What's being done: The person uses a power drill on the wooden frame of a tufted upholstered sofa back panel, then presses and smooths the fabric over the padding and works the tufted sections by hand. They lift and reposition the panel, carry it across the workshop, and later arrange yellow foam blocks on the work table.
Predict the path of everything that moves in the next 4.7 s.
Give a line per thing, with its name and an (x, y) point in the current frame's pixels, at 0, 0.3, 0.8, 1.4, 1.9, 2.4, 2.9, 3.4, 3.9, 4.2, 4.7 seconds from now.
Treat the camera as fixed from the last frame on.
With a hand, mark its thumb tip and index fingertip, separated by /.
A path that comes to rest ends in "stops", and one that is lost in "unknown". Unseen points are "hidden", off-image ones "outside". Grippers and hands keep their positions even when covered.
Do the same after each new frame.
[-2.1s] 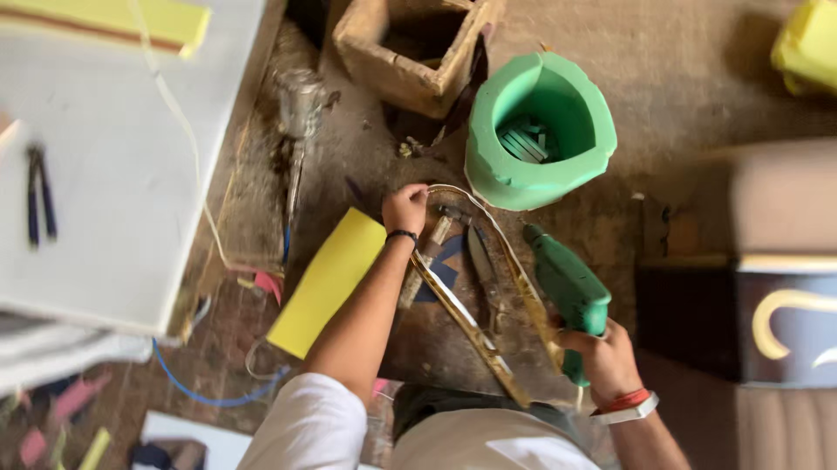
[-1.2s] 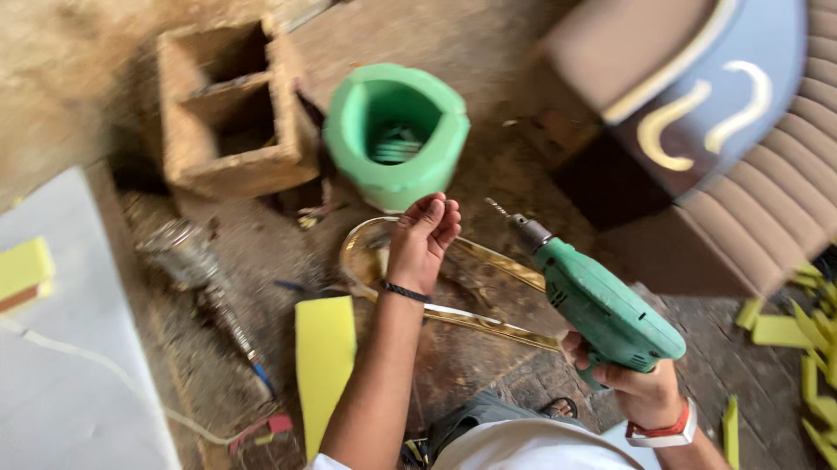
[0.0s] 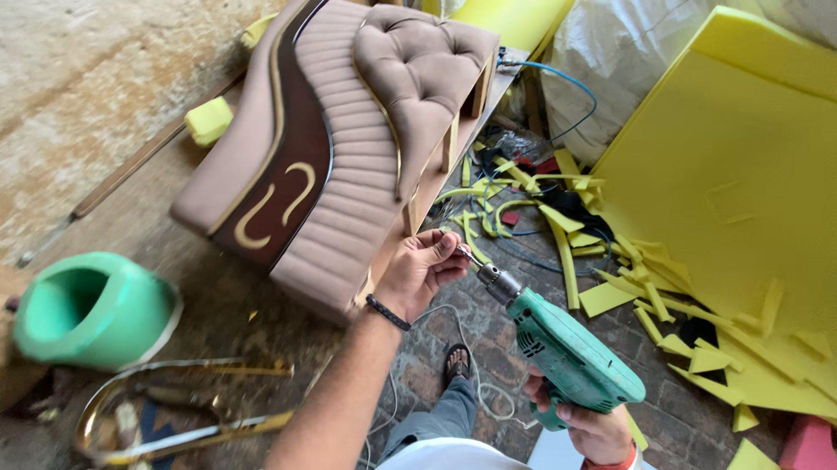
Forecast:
green power drill: (570, 352) (599, 251) (562, 151) (522, 117) (479, 158) (446, 171) (436, 165) (425, 168) (425, 166) (427, 164) (430, 156)
small dark screw: (449, 236) (488, 154) (453, 100) (429, 108) (391, 174) (365, 157) (353, 137) (342, 142) (345, 137) (349, 137) hidden
left hand: (447, 235)/(455, 242) (486, 155)/(495, 157) (459, 102)/(465, 102) (440, 106)/(439, 109) (406, 175)/(372, 159) (395, 144)/(375, 137) (382, 149)/(372, 142) (371, 155)/(369, 143) (388, 148)/(370, 141) stops
right hand: (563, 415)/(544, 364) (590, 292)/(581, 254) (580, 177)/(549, 172) (551, 129)/(521, 141) (502, 172)/(478, 182) (466, 197)/(446, 200) (450, 189)/(429, 189) (439, 192)/(420, 193) (437, 193)/(421, 192) (439, 190)/(421, 188) (445, 182)/(424, 181)

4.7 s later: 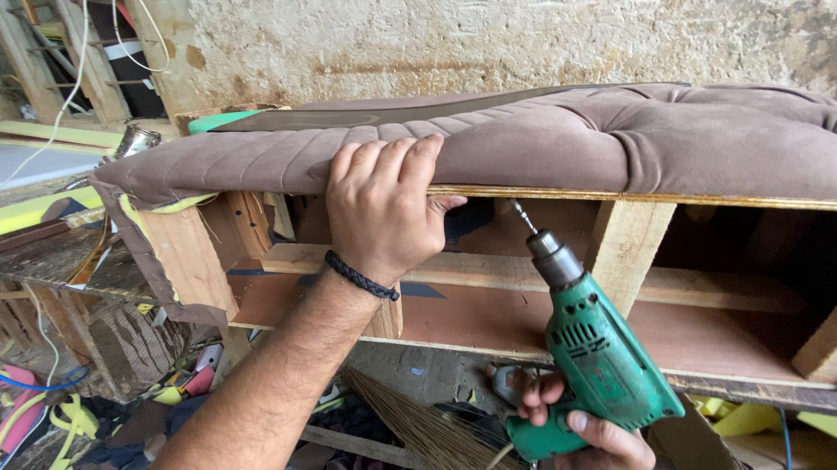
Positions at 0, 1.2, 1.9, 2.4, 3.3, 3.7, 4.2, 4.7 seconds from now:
green power drill: (602, 355) (588, 340) (761, 280) (581, 79) (589, 79) (589, 80) (591, 85) (575, 162)
left hand: (473, 187)/(433, 135) (474, 185)/(443, 133) (473, 170)/(497, 145) (476, 172)/(503, 144) (477, 165)/(505, 135) (524, 205)/(483, 133) (519, 202)/(476, 126) (485, 272)/(471, 187)
right hand: (577, 423)/(549, 379) (567, 408)/(534, 358) (691, 377)/(675, 298) (633, 99)/(645, 76) (627, 107)/(645, 80) (629, 108)/(646, 81) (633, 116)/(650, 92) (605, 205)/(627, 162)

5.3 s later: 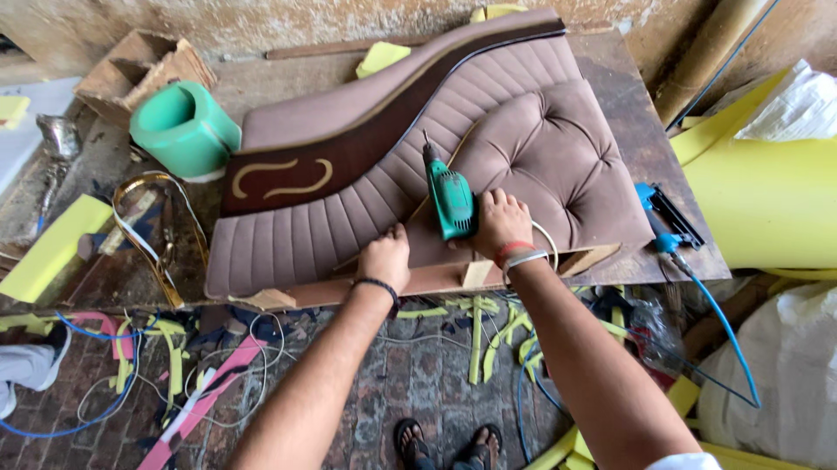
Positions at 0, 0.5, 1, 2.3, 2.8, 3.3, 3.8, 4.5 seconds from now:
green power drill: (451, 198) (448, 199) (447, 199) (490, 215) (502, 215) (493, 221) (484, 210) (497, 189)
left hand: (397, 255)/(396, 227) (403, 272)/(396, 249) (406, 260)/(393, 239) (430, 278)/(423, 236) (437, 240)/(424, 238) (426, 234)/(420, 238) (400, 217)/(393, 220) (396, 208)/(391, 212)
right hand: (452, 247)/(482, 200) (449, 248)/(479, 199) (447, 249)/(480, 200) (472, 267)/(520, 222) (481, 266)/(531, 222) (476, 274)/(524, 232) (482, 261)/(505, 220) (521, 226)/(500, 214)

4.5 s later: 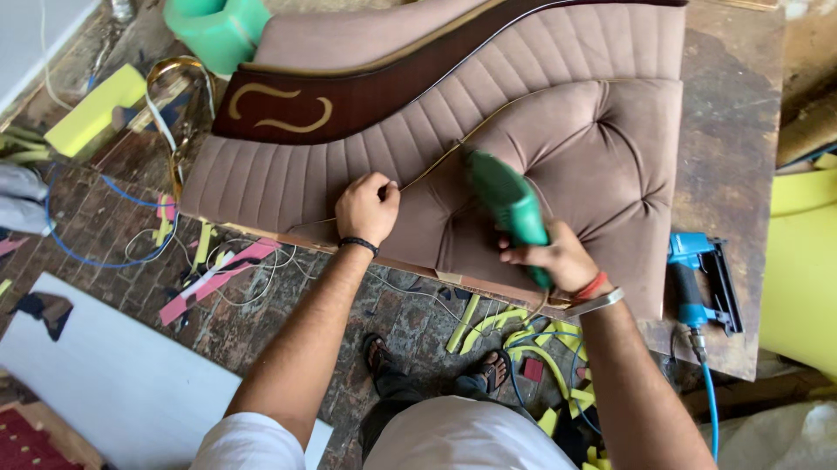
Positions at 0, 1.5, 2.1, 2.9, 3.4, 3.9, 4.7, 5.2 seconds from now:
green power drill: (507, 200) (545, 194) (498, 188) (246, 112) (192, 104) (200, 88) (251, 161) (213, 160)
white power cord: (405, 290) (405, 290) (529, 326) (273, 281) (175, 233) (165, 223) (186, 187) (166, 127)
left hand: (393, 181)/(388, 184) (415, 192)/(411, 193) (476, 309)/(473, 268) (106, 268)/(126, 275) outside/(22, 103) (74, 91)/(90, 72) (229, 137)/(239, 117) (237, 200)/(254, 191)
right hand: (514, 254)/(502, 228) (550, 243)/(539, 226) (498, 245)/(491, 215) (250, 178)/(258, 136) (199, 144)/(203, 133) (214, 101)/(212, 105) (259, 189)/(254, 207) (199, 241)/(205, 239)

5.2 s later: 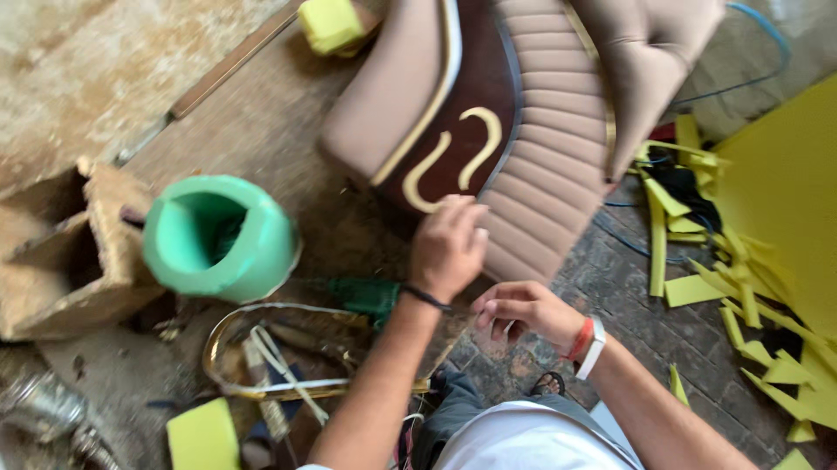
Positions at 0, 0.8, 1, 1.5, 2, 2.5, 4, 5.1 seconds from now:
left hand: (477, 232)/(477, 209) (591, 206)/(554, 145) (612, 133)/(565, 85) (601, 27)/outside outside outside outside outside
right hand: (492, 305)/(480, 312) (705, 242)/(685, 246) (698, 213)/(680, 215) (636, 71)/(644, 40) outside outside outside outside

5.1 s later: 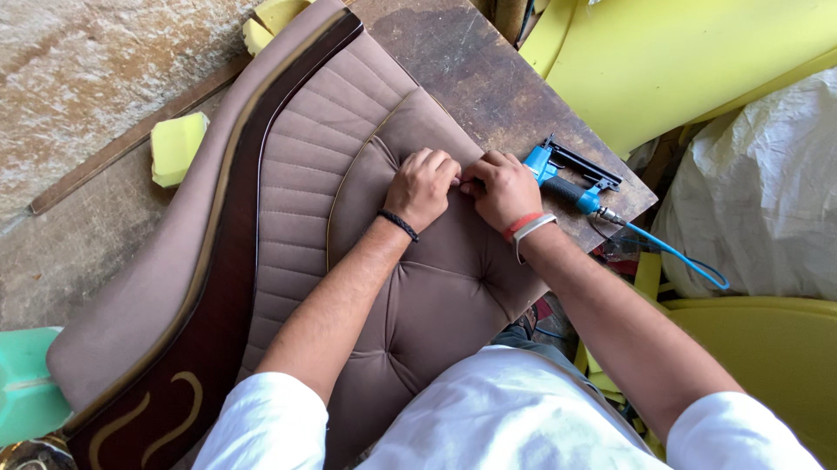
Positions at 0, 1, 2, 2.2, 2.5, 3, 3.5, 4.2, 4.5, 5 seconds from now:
left hand: (454, 173)/(453, 175) (378, 215)/(374, 214) (385, 212)/(380, 212) (383, 211)/(379, 211) (376, 208)/(373, 206) (378, 194)/(361, 204) (377, 198)/(366, 202) (366, 204)/(355, 201) (377, 205)/(353, 198) (367, 200)/(359, 205)
right hand: (469, 187)/(470, 179) (406, 178)/(397, 184) (382, 188)/(365, 182) (377, 185)/(362, 183) (375, 183)/(365, 184) (374, 175)/(357, 171) (379, 183)/(364, 179) (391, 182)/(378, 179) (402, 196)/(380, 180) (408, 210)/(387, 189)

